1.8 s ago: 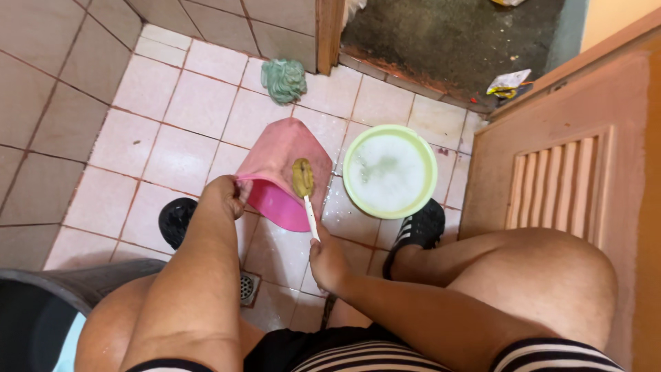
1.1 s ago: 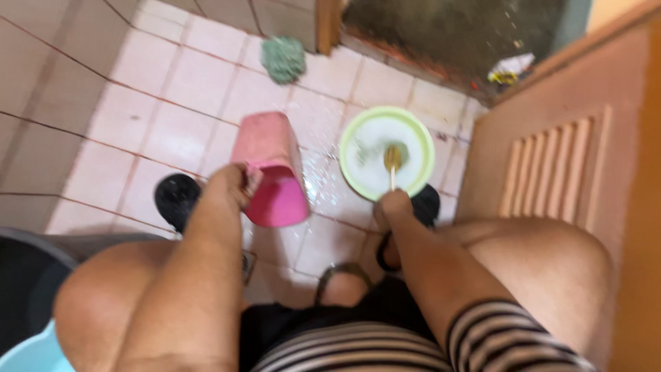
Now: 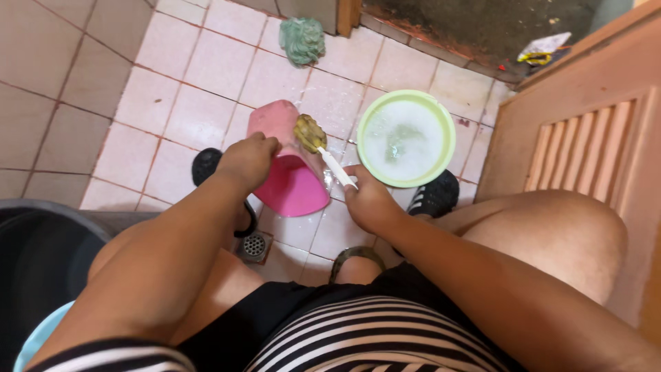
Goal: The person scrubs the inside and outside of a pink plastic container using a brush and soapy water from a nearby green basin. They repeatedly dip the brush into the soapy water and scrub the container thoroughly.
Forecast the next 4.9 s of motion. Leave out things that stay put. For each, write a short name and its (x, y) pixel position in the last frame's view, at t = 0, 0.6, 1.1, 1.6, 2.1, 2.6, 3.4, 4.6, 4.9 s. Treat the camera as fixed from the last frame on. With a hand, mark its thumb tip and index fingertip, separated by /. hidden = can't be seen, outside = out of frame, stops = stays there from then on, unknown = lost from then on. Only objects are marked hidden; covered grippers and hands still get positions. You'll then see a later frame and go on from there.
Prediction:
pink plastic container: (285, 160) (297, 165) (303, 168) (305, 172) (304, 172) (306, 176) (302, 167) stops
white-handled scrub brush: (323, 152) (328, 160) (329, 169) (339, 164) (331, 165) (328, 171) (303, 136) (340, 154) (339, 167)
left hand: (267, 155)/(275, 150) (282, 174)/(284, 169) (276, 175)/(278, 170) (282, 177)/(288, 172) (284, 176)/(289, 173) (290, 182)/(296, 180) (309, 186)/(315, 182) (278, 170)/(287, 166) (272, 168)/(278, 164)
right hand: (347, 185)/(344, 170) (347, 193)/(342, 167) (356, 204)/(350, 182) (354, 194)/(349, 171) (349, 195)/(344, 170) (353, 205)/(344, 179) (333, 166)/(319, 143) (340, 168)/(343, 163) (362, 199)/(355, 181)

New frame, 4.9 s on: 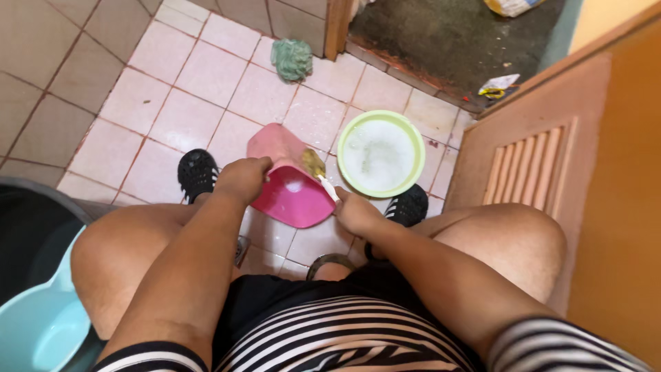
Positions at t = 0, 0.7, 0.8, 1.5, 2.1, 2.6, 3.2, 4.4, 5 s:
pink plastic container: (288, 176) (292, 174) (290, 177) (282, 168) (283, 174) (284, 173) (288, 176) (282, 150) (294, 152)
white-handled scrub brush: (321, 177) (324, 177) (331, 183) (310, 169) (317, 167) (368, 157) (319, 171) (330, 156) (341, 160)
left hand: (260, 176)/(266, 172) (262, 175)/(268, 172) (263, 176)/(269, 172) (255, 168)/(259, 166) (252, 169)/(256, 169) (257, 167)/(260, 161) (248, 167)/(244, 163) (344, 219)/(338, 214) (328, 182)/(321, 181)
right hand: (340, 206)/(335, 191) (338, 205)/(337, 187) (339, 203)/(337, 188) (328, 200)/(325, 182) (330, 188)/(328, 177) (371, 181)/(372, 174) (338, 198)/(337, 193) (344, 173)/(342, 170) (354, 172)/(355, 169)

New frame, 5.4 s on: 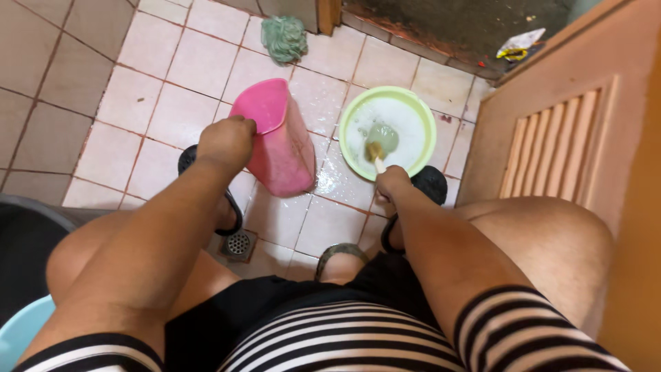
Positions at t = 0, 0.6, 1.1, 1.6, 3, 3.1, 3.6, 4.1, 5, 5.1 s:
white-handled scrub brush: (377, 160) (309, 132) (305, 121) (320, 146) (308, 138) (307, 134) (293, 141) (317, 130) (374, 147) (357, 143)
left hand: (246, 136)/(250, 134) (257, 127)/(262, 124) (267, 130)/(271, 126) (253, 122)/(255, 121) (242, 126)/(236, 129) (243, 125)/(237, 129) (236, 130)/(232, 133) (232, 123)/(232, 128) (233, 131)/(227, 132) (227, 129)/(222, 129)
right hand: (381, 180)/(379, 183) (320, 164)/(323, 142) (319, 150)/(321, 130) (323, 179)/(330, 152) (324, 169)/(322, 150) (320, 170)/(318, 153) (318, 164)/(318, 151) (328, 162)/(328, 149) (376, 167)/(375, 163) (360, 180)/(365, 169)

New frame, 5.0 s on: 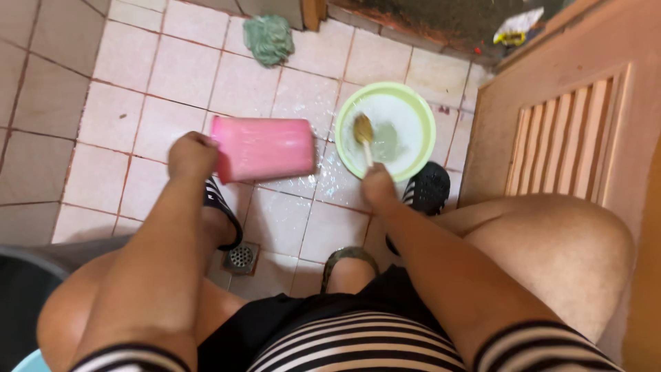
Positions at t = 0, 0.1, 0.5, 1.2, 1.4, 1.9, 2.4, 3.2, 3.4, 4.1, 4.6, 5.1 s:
pink plastic container: (262, 149) (259, 146) (235, 146) (237, 148) (237, 147) (240, 137) (240, 144) (264, 122) (266, 127) (256, 140) (257, 136) (257, 122)
white-handled scrub brush: (367, 145) (349, 142) (319, 164) (329, 163) (364, 139) (308, 145) (306, 142) (387, 142) (361, 141) (296, 142) (292, 123) (316, 118)
left hand: (216, 145)/(210, 146) (210, 142)/(205, 143) (188, 142)/(178, 144) (188, 143)/(178, 146) (190, 144)/(179, 147) (192, 137)/(181, 139) (193, 145)/(181, 148) (243, 131)/(235, 126) (233, 126)/(226, 123) (224, 146)/(232, 139) (251, 156)/(256, 151) (238, 138)/(246, 128)
right hand: (371, 165)/(369, 160) (356, 180)/(359, 168) (329, 179)/(324, 172) (340, 182)/(338, 178) (370, 171)/(369, 170) (319, 187)/(316, 171) (319, 172)/(316, 164) (383, 165)/(382, 167) (361, 173)/(363, 169) (315, 169)/(311, 153) (314, 156)/(307, 134) (335, 145)/(330, 139)

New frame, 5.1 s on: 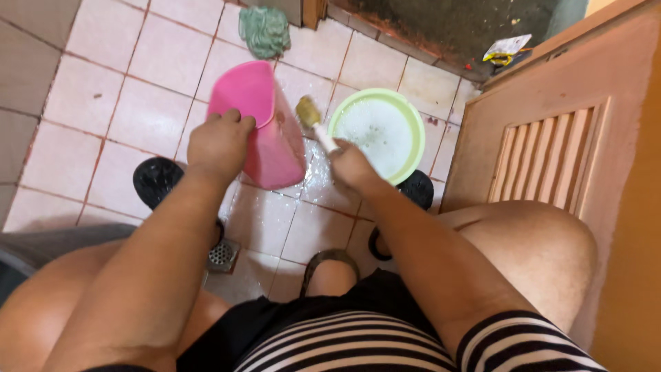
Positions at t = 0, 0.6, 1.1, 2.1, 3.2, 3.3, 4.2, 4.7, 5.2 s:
pink plastic container: (259, 125) (269, 136) (262, 133) (278, 159) (259, 142) (259, 142) (251, 140) stops
white-handled scrub brush: (317, 126) (358, 160) (306, 144) (326, 164) (275, 140) (293, 128) (273, 156) (301, 121) (304, 125)
left hand: (238, 139)/(247, 130) (225, 135)/(232, 129) (218, 133)/(226, 126) (247, 149)/(238, 143) (226, 127)/(220, 135) (228, 127)/(221, 135) (209, 123)/(216, 128) (213, 125)/(219, 132) (228, 123)/(223, 131)
right hand: (333, 155)/(328, 147) (358, 179)/(355, 180) (314, 174)/(315, 154) (353, 208)/(345, 178) (303, 177)/(298, 152) (318, 163)/(314, 140) (299, 195)/(294, 168) (318, 155)/(319, 138) (323, 159)/(321, 143)

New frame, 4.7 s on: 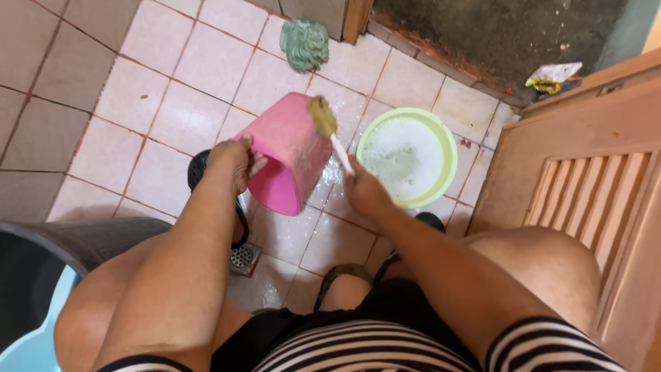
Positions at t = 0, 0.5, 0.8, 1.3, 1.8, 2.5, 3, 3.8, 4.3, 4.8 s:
pink plastic container: (284, 152) (286, 153) (294, 155) (295, 154) (297, 157) (301, 166) (299, 166) (312, 148) (305, 138) (310, 138)
white-handled scrub brush: (334, 137) (337, 142) (326, 149) (350, 150) (334, 157) (333, 181) (321, 161) (374, 162) (328, 146) (325, 150)
left hand: (249, 135)/(254, 142) (263, 135)/(259, 142) (266, 139)/(262, 145) (268, 136)/(260, 141) (278, 134)/(271, 137) (267, 159)/(272, 153) (268, 161)/(275, 155) (276, 168)/(285, 159) (274, 159)/(282, 151) (269, 160)/(278, 151)
right hand: (348, 173)/(350, 155) (352, 178)/(352, 160) (348, 186)/(348, 165) (365, 183)/(364, 164) (357, 194)/(349, 179) (343, 214)/(341, 192) (343, 208)/(343, 180) (376, 193)/(379, 178) (333, 187)/(339, 158) (344, 196)/(343, 173)

